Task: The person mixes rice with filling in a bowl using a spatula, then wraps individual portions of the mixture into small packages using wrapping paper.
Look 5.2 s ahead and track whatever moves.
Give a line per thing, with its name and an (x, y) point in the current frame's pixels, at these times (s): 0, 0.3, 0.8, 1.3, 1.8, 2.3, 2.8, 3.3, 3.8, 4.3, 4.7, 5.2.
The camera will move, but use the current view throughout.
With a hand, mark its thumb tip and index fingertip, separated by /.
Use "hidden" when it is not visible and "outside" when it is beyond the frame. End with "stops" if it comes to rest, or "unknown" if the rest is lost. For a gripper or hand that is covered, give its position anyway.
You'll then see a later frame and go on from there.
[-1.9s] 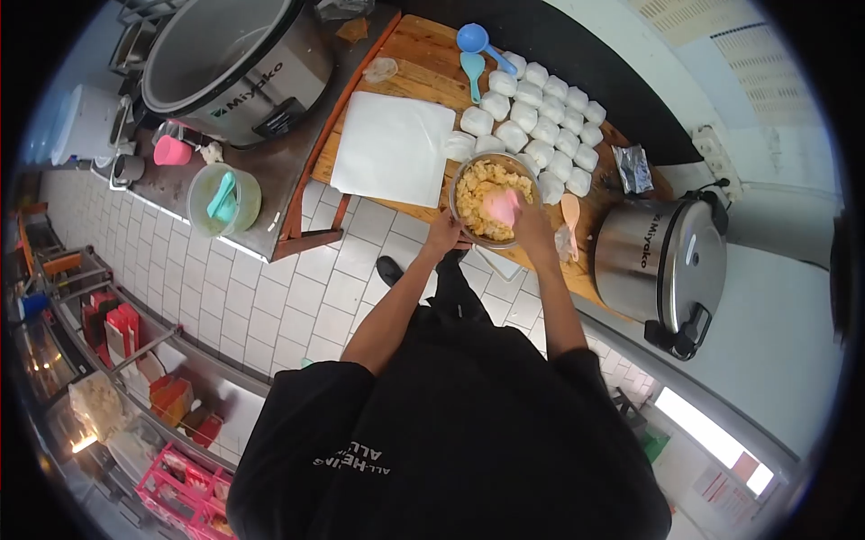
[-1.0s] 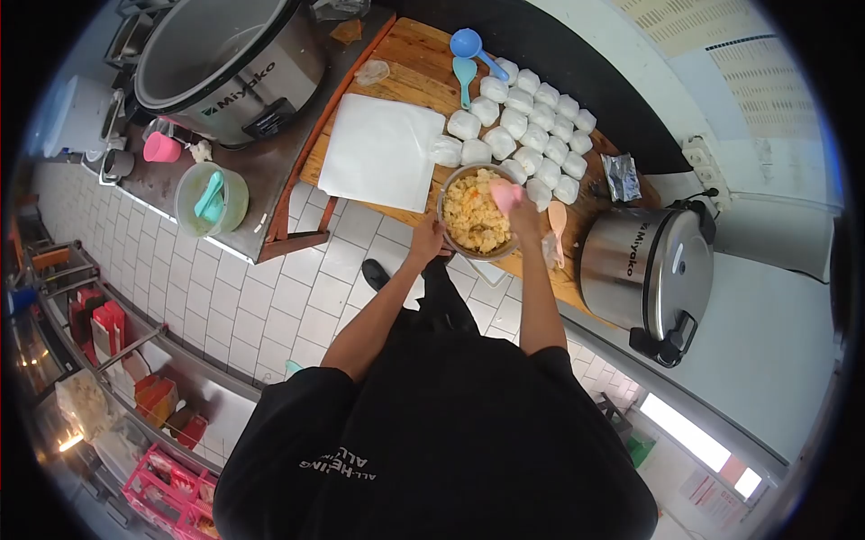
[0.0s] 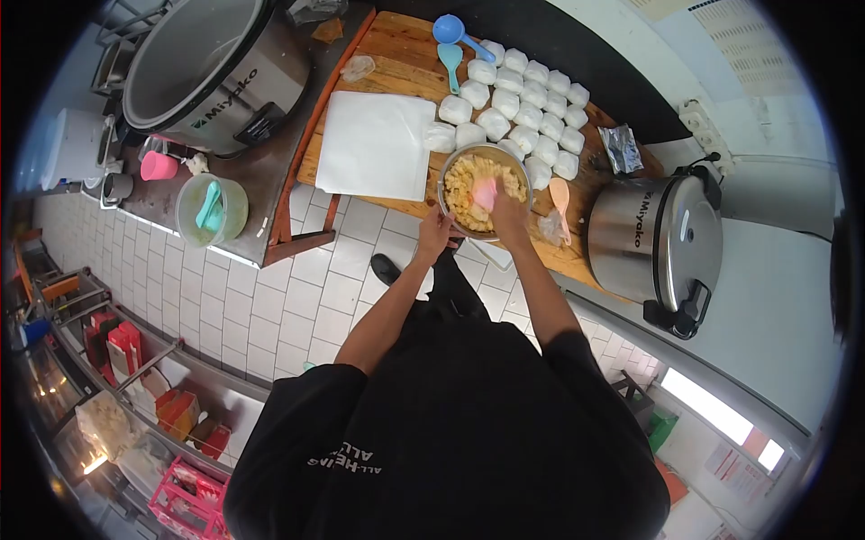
pink plastic scoop: (485, 196) (487, 210) (498, 199) (485, 187) (489, 189) (472, 195) (485, 194) (458, 191) (487, 184) (390, 131) (344, 133) (351, 125)
left hand: (452, 213)/(451, 212) (456, 215)/(454, 214) (462, 235)/(460, 235) (443, 188)/(441, 191) (452, 209)/(450, 210) (455, 213)/(454, 212) (455, 214)/(454, 215) (457, 217)/(455, 215) (427, 212)/(423, 234) (353, 198)/(351, 182) (342, 209)/(347, 180) (346, 211)/(349, 183)
right hand: (499, 198)/(500, 179) (500, 208)/(500, 190) (505, 200)/(506, 193) (489, 191)/(492, 189) (496, 201)/(496, 209) (476, 206)/(481, 203) (493, 210)/(498, 196) (463, 204)/(470, 201) (500, 202)/(493, 202) (407, 159)/(406, 147) (388, 170)/(372, 140) (383, 168)/(378, 135)

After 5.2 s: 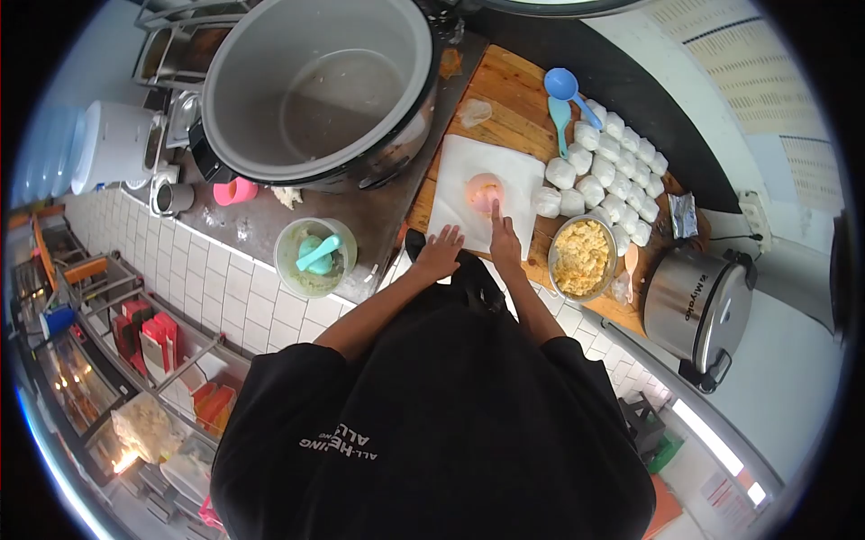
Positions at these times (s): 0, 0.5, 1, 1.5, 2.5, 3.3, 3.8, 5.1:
pink plastic scoop: (487, 194) (575, 264) (582, 254) (574, 262) stops
white wrapping paper sheet: (485, 194) (485, 194) (485, 194) (484, 198) (486, 196) (478, 211) stops
left hand: (457, 264)/(460, 236) (464, 155)/(462, 137) (472, 155)/(468, 153) (473, 187)/(469, 187) (468, 161)/(474, 155) (450, 234)/(456, 220) (472, 216)/(467, 201) (469, 210)/(482, 192)
right hand: (499, 230)/(501, 200) (582, 286)/(587, 278) (593, 240)/(594, 240) (514, 162)/(516, 154) (521, 173)/(514, 165) (497, 220)/(496, 208) (496, 227)/(498, 220) (507, 213)/(509, 205)

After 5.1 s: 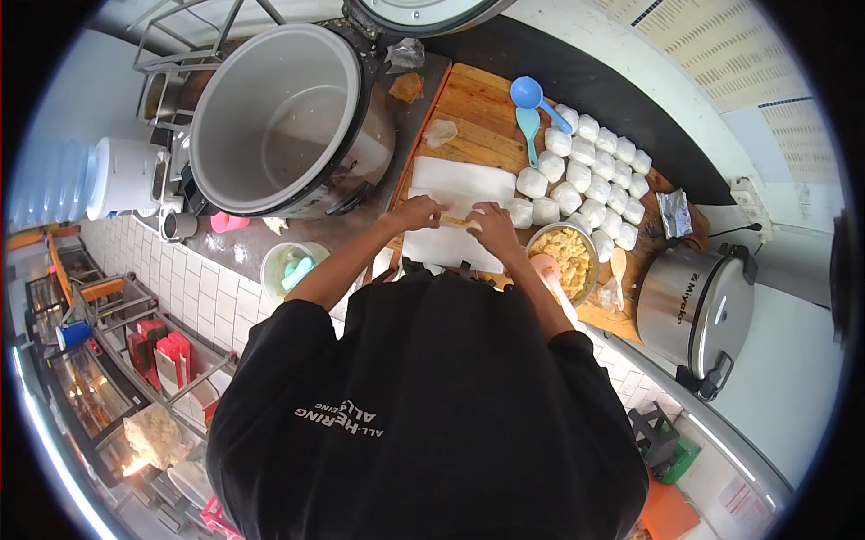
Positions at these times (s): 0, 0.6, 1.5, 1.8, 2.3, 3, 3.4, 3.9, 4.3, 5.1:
white wrapping paper sheet: (454, 228) (455, 217) (456, 223) (455, 220) (462, 218) (419, 181) (434, 193) (436, 224) (459, 225) (491, 138)
left hand: (436, 227)/(449, 209) (430, 206)/(430, 198) (431, 218)/(435, 210) (433, 214)/(434, 208) (446, 215)/(450, 207) (415, 203)/(406, 190) (434, 230)/(418, 190) (453, 240)/(446, 214) (481, 227)/(472, 215) (502, 160)/(490, 156)
right hand: (471, 227)/(473, 219) (478, 209)/(480, 204) (485, 225)/(479, 213) (486, 218)/(480, 214) (474, 210)/(476, 208) (432, 189)/(432, 181) (453, 176)/(425, 176) (466, 208)/(463, 215) (518, 254)/(508, 245) (567, 300)/(569, 289)

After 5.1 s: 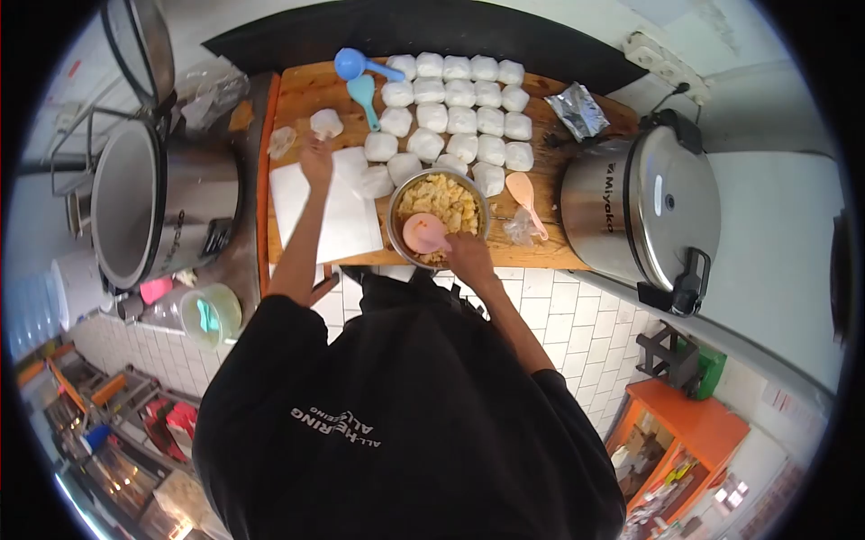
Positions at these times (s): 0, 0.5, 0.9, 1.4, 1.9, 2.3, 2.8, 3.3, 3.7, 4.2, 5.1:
pink plastic scoop: (427, 235) (455, 210) (422, 222) (406, 241) (405, 248) (422, 248) (408, 231) (412, 223) (401, 234) (436, 230) (375, 216)
left hand: (330, 141)/(319, 142) (399, 253)/(398, 243) (395, 255)/(395, 248) (389, 249)/(384, 225) (393, 247)/(390, 223) (394, 245)/(392, 224) (395, 252)/(394, 229) (394, 252)/(389, 226) (395, 253)/(391, 226) (394, 253)/(391, 227) (330, 256)/(320, 230)
right hand: (452, 252)/(452, 239) (477, 222)/(478, 203) (446, 228)/(441, 207) (416, 255)/(423, 233) (428, 252)/(426, 236) (439, 247)/(440, 252) (415, 249)/(424, 249) (435, 236)/(444, 226) (412, 250)/(420, 250) (441, 243)/(445, 247) (399, 233)/(398, 236)

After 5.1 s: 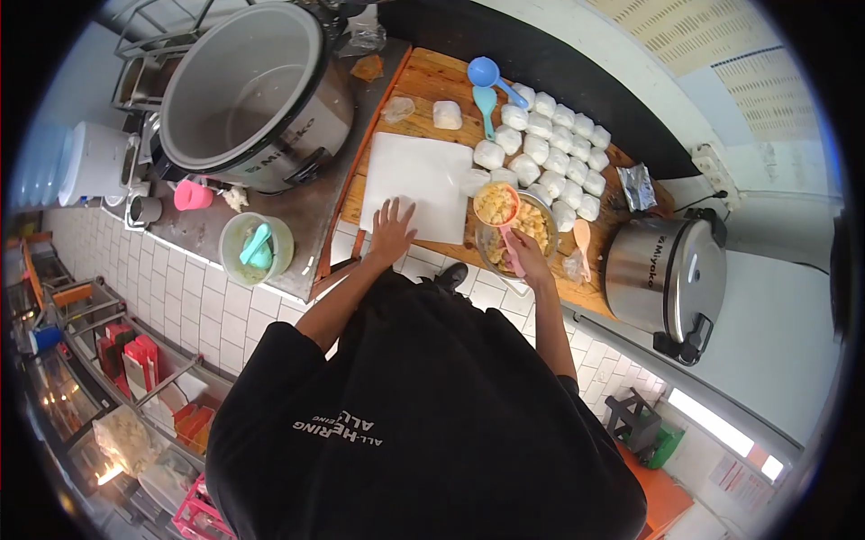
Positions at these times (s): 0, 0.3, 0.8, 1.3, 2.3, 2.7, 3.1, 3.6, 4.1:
pink plastic scoop: (499, 212) (435, 188) (418, 186) (456, 188) (504, 227) stops
left hand: (414, 233)/(415, 206) (397, 242)/(400, 215) (386, 257)/(392, 226) (382, 252)/(384, 226) (380, 222)/(368, 196) (409, 161)/(409, 149) (422, 148)/(423, 144) (429, 148)/(432, 138) (437, 154)/(435, 152)
right hand: (508, 234)/(502, 236) (444, 207)/(446, 197) (432, 220)/(426, 189) (467, 221)/(472, 201) (433, 158)/(434, 155) (430, 159)/(432, 158) (441, 157)/(448, 138) (451, 155)/(458, 154) (451, 153)/(453, 145)

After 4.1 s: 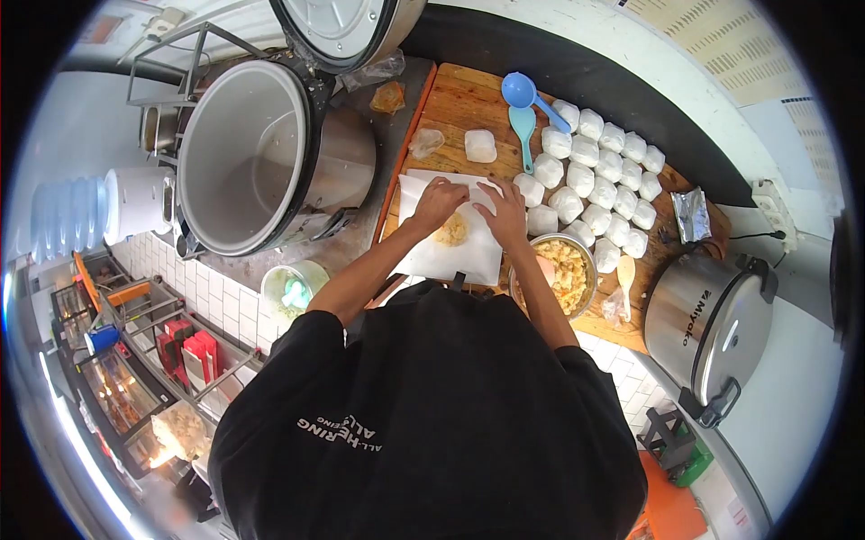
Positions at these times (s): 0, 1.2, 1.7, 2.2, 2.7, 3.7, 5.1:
white wrapping paper sheet: (451, 232) (444, 240) (444, 242) (445, 238) (450, 227) (434, 243) (430, 256)
left hand: (466, 201)/(463, 199) (449, 228)/(451, 214) (451, 222)/(457, 211) (421, 216)/(414, 205) (415, 262)/(410, 247) (405, 213)/(413, 199) (428, 263)/(429, 256)
right hand: (479, 203)/(481, 194) (464, 218)/(484, 214) (465, 228)/(474, 215) (472, 219)/(487, 222) (470, 257)/(489, 254) (465, 211)/(462, 207) (437, 258)/(441, 250)

